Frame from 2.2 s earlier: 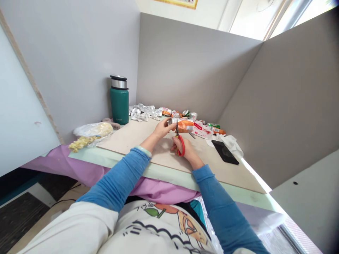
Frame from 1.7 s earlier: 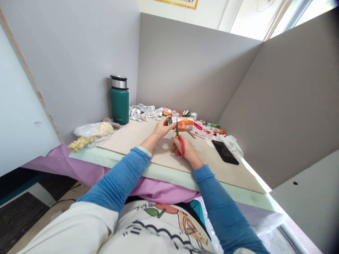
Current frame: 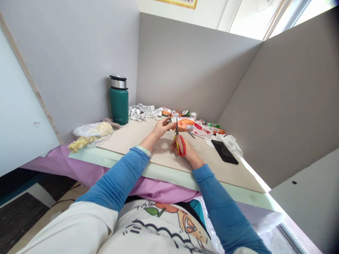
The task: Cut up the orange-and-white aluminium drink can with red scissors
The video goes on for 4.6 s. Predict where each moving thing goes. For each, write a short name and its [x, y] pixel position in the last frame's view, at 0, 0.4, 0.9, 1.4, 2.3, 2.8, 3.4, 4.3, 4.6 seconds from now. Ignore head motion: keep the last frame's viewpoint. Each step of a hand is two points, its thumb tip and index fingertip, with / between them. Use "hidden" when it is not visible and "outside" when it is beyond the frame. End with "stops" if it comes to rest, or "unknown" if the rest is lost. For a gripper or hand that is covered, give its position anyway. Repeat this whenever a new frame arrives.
right hand: [175, 134]/[173, 144] [176, 133]/[173, 144] [174, 133]/[174, 144] [175, 134]/[174, 144] [174, 134]/[174, 144] [173, 134]/[174, 144] [173, 135]/[174, 144] [170, 137]/[175, 144] [168, 141]/[173, 143]

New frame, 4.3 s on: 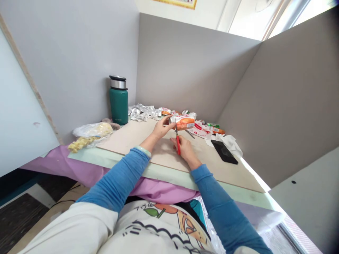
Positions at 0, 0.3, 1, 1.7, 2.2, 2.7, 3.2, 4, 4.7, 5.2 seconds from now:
orange-and-white aluminium can: [182, 122] [180, 121] [180, 122] [180, 122] [180, 122] [180, 122] [179, 121] [179, 122] [169, 120] [173, 122]
red-handled scissors: [178, 140] [176, 141] [176, 141] [175, 141] [176, 141] [176, 141] [175, 141] [175, 141] [171, 133] [173, 135]
left hand: [176, 123]/[173, 117] [176, 123]/[171, 117] [176, 123]/[172, 117] [176, 123]/[172, 116] [176, 123]/[173, 116] [175, 123]/[172, 116] [175, 123]/[172, 116] [176, 123]/[173, 116] [169, 119]/[163, 117] [171, 118]/[166, 117]
right hand: [170, 137]/[174, 144] [168, 141]/[173, 143] [215, 143]/[221, 145] [215, 148]/[223, 148] [216, 148]/[225, 147] [214, 148]/[224, 148] [215, 148]/[225, 147] [215, 148]/[225, 147] [167, 138]/[170, 136] [174, 134]/[172, 141]

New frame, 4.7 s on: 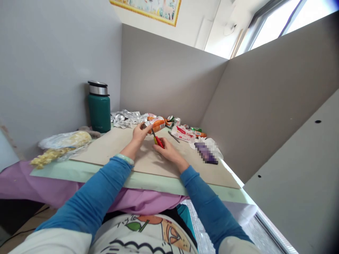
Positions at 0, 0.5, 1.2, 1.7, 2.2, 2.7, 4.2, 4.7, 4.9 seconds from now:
orange-and-white aluminium can: [155, 126] [158, 127] [159, 127] [162, 128] [163, 127] [165, 129] stops
red-handled scissors: [156, 139] [159, 140] [159, 140] [162, 142] [162, 143] stops
left hand: [154, 125]/[148, 123] [156, 124]/[151, 123] [157, 127]/[152, 122] [158, 128]/[155, 124] [159, 129]/[156, 121] [160, 130]/[157, 123] [161, 132]/[157, 127] stops
right hand: [153, 144]/[155, 142] [159, 139]/[158, 147] [161, 139]/[158, 143] [161, 140]/[162, 140] [159, 141]/[162, 142] [158, 141]/[158, 149] [161, 140]/[160, 152] stops

